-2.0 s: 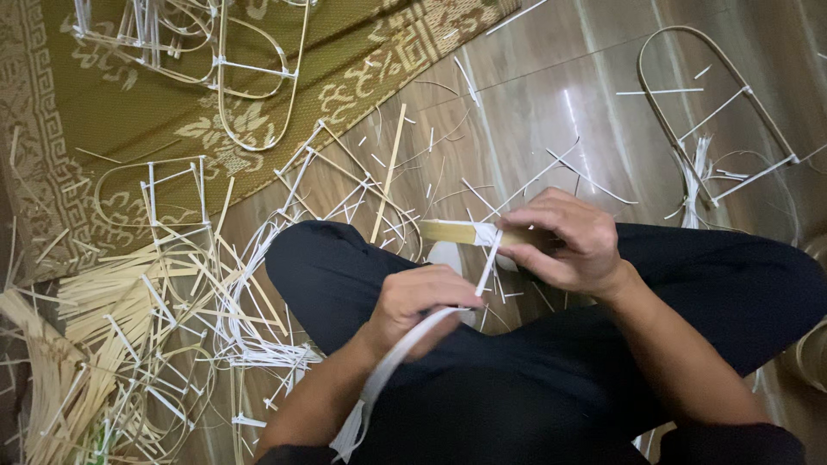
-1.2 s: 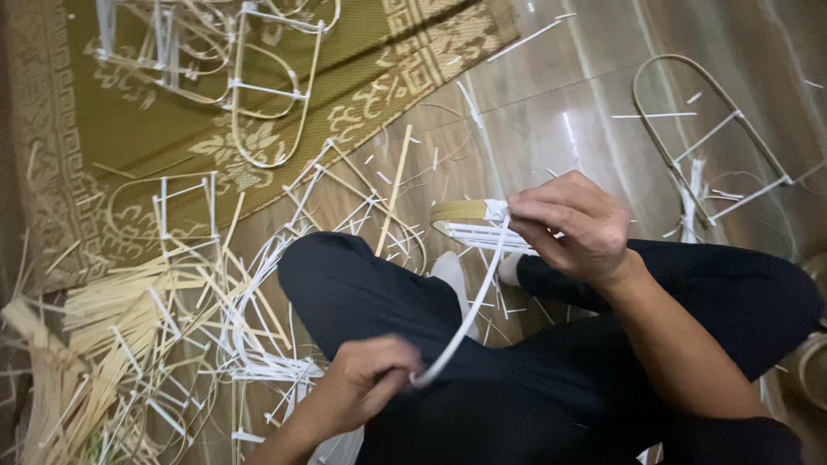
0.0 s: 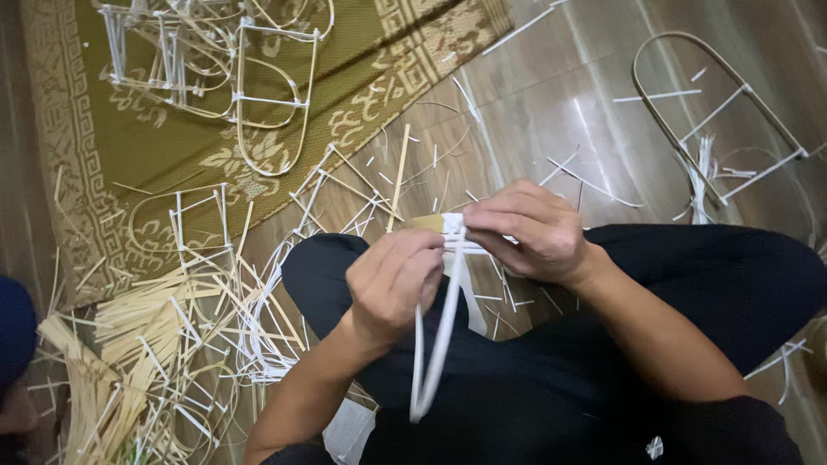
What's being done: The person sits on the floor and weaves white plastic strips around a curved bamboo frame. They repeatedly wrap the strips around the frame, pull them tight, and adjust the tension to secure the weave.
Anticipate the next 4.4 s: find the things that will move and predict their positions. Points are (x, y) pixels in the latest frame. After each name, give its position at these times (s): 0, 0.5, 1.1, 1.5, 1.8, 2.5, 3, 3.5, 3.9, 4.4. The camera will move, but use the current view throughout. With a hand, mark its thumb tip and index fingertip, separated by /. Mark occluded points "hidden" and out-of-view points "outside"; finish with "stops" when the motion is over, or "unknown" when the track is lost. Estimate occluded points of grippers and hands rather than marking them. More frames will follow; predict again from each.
U-shaped bamboo frame with white crossbars: (452, 234) (445, 230) (442, 235) (438, 228) (436, 230) (465, 262) (460, 258) (470, 251) (486, 251) (484, 186)
long white plastic strip: (420, 407) (416, 412) (431, 413) (414, 406) (410, 405) (461, 402) (429, 184) (327, 137) (390, 299) (379, 302)
left hand: (444, 248)/(435, 250) (449, 261)/(441, 248) (444, 273)/(441, 262) (443, 268)/(435, 265) (444, 268)/(434, 266) (462, 244)/(462, 239) (389, 225)/(390, 220) (431, 207)/(442, 196) (469, 255)/(472, 251) (462, 202)/(461, 185)
right hand: (465, 233)/(468, 215) (459, 239)/(462, 222) (457, 243)/(461, 228) (453, 248)/(455, 233) (454, 246)/(459, 229) (479, 264)/(486, 256) (492, 270)/(496, 257) (501, 276)/(511, 271) (503, 262)/(509, 257) (508, 199)/(516, 176)

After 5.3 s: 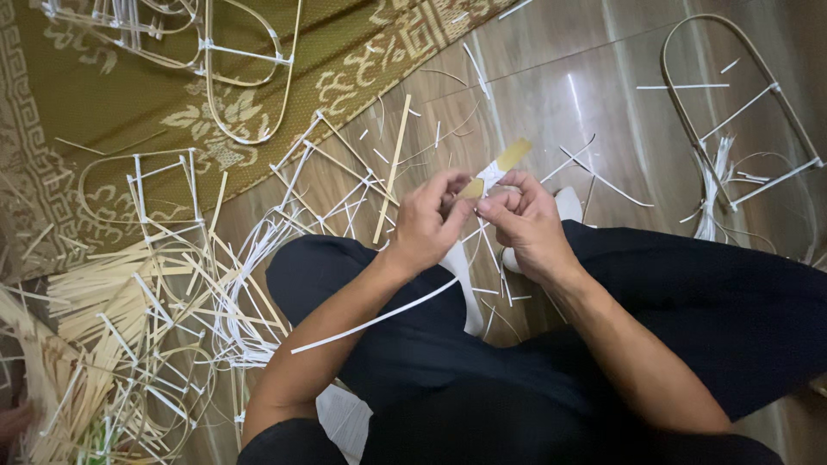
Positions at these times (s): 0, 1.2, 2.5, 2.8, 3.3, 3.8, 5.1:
U-shaped bamboo frame with white crossbars: (491, 181) (446, 150) (290, 419) (335, 421) (340, 436) (335, 398) (362, 425)
long white plastic strip: (388, 314) hidden (462, 408) (457, 436) (405, 446) (408, 358) (428, 386)
left hand: (471, 199)/(470, 182) (372, 153)/(363, 141) (474, 343)/(491, 318) (498, 367)/(511, 352) (480, 380)/(481, 374) (314, 338)/(323, 332) (517, 418)/(512, 415)
right hand: (485, 203)/(492, 183) (490, 205)/(495, 186) (480, 345)/(465, 320) (499, 371)/(483, 343) (515, 387)/(495, 362) (521, 386)/(501, 362) (531, 403)/(512, 378)

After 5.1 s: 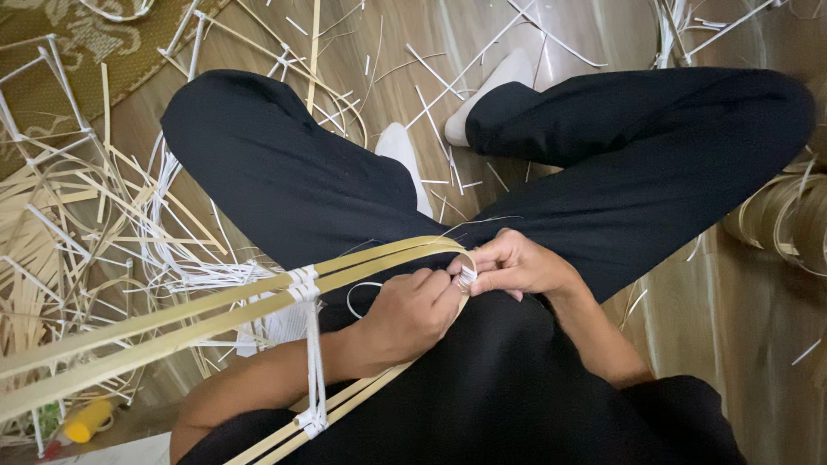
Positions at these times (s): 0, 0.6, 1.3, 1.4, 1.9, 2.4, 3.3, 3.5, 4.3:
U-shaped bamboo frame with white crossbars: (291, 342) (294, 347) (291, 341) (292, 340) (292, 343) (293, 340) (311, 351) (308, 355) (311, 367)
long white plastic strip: (359, 289) (361, 292) (368, 295) (368, 299) (373, 297) (376, 299) (310, 200) (341, 175) (313, 268)
left hand: (458, 304)/(452, 302) (461, 305)/(459, 296) (457, 309)/(459, 294) (453, 311)/(454, 302) (462, 312)/(464, 303) (461, 307)/(461, 297) (223, 155)/(225, 165) (422, 242)/(422, 228) (443, 233)/(440, 232)

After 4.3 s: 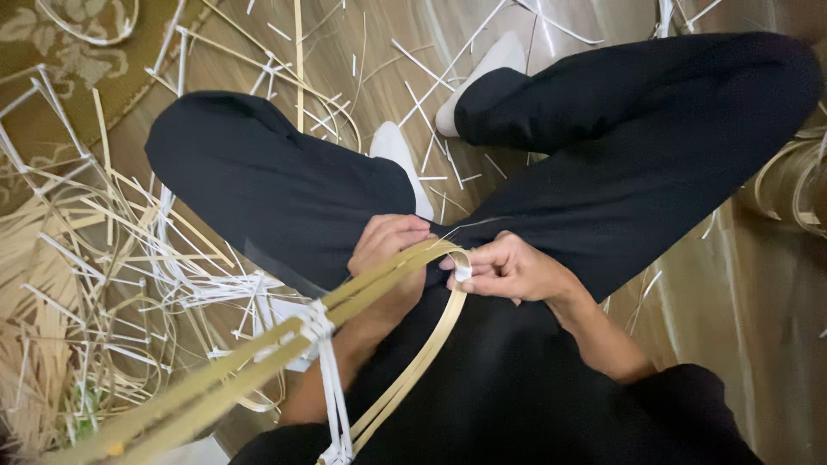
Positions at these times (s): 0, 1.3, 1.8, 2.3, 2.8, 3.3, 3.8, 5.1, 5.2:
U-shaped bamboo frame with white crossbars: (310, 381) (167, 204) (58, 153) (333, 106) (382, 113) (381, 116) (367, 126) (374, 154) (379, 153)
long white plastic strip: (304, 284) hidden hidden hidden (407, 275) (409, 269) (409, 271) (390, 288) (394, 291)
dark scissors: hidden hidden hidden hidden (593, 238) (602, 300) (571, 303) (669, 276) (730, 228)
left hand: (432, 238)/(429, 237) (196, 74)/(197, 58) (184, 147)/(177, 122) (488, 263)/(499, 241) (537, 225)/(547, 211) (545, 231)/(552, 217) (532, 223)/(533, 221) (541, 257)/(540, 255) (543, 258)/(541, 257)
right hand: (464, 287)/(444, 268) (591, 221)/(583, 224) (535, 217)/(538, 225) (533, 225)/(540, 228) (581, 235)/(593, 232) (580, 307)/(580, 305) (553, 325)/(554, 320) (610, 234)/(601, 248) (639, 205)/(629, 217)

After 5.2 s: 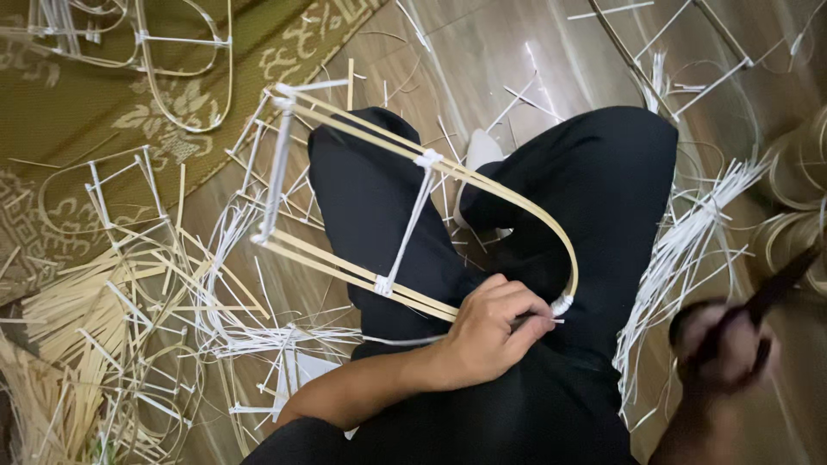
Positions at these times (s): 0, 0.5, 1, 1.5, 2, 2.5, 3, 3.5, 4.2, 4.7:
U-shaped bamboo frame with white crossbars: (407, 222) (415, 213) (399, 209) (408, 209) (412, 212) (412, 212) (415, 205) (132, 11) (366, 126) (316, 180)
long white plastic strip: (411, 341) (514, 287) (499, 246) (577, 334) (509, 294) (530, 306) (605, 341) (537, 286) (533, 268) (520, 266)
left hand: (548, 322)/(547, 320) (552, 341)/(538, 320) (517, 327)/(506, 319) (526, 314)/(527, 284) (427, 261)/(430, 255) (516, 308)/(515, 299) (479, 316)/(474, 301) outside (234, 196)/(275, 182) (183, 257)/(215, 246)
right hand: (658, 281)/(650, 292) (620, 264)/(620, 271) (708, 205)/(703, 203) (575, 289)/(556, 279) (548, 320)/(530, 307) (528, 334)/(521, 314) (583, 297)/(560, 286) (511, 196)/(508, 149) (410, 238)/(404, 225) (382, 259)/(371, 248)

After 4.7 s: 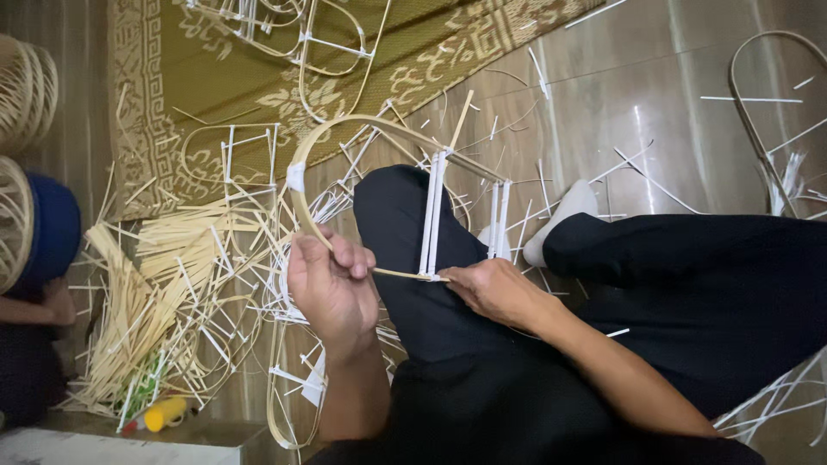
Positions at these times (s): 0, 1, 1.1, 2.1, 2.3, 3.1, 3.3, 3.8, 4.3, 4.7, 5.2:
U-shaped bamboo frame with white crossbars: (413, 200) (544, 167) (549, 177) (591, 212) (597, 220) (588, 223) (597, 228) (650, 285) (635, 246) (588, 229) (566, 247)
long white plastic strip: (588, 336) (667, 388) (681, 385) (703, 392) (691, 390) (678, 396) (681, 394) (611, 280) (597, 232) (610, 243) (573, 246)
left hand: (299, 237)/(325, 235) (555, 237)/(543, 236) (563, 238)/(547, 238) (597, 263)/(589, 269) (594, 266)/(588, 276) (584, 265)/(578, 271) (586, 269)/(583, 279) (605, 301)/(603, 319) (598, 258)/(594, 278) (612, 273)/(609, 280) (625, 274)/(629, 272)
right hand: (451, 288)/(443, 274) (588, 293)/(565, 299) (588, 291)/(572, 311) (622, 302)/(611, 306) (622, 301)/(612, 299) (617, 302)/(610, 299) (619, 300)/(608, 289) (610, 243)/(589, 246) (592, 207)/(573, 200) (665, 300)/(678, 250) (606, 249)/(610, 239)

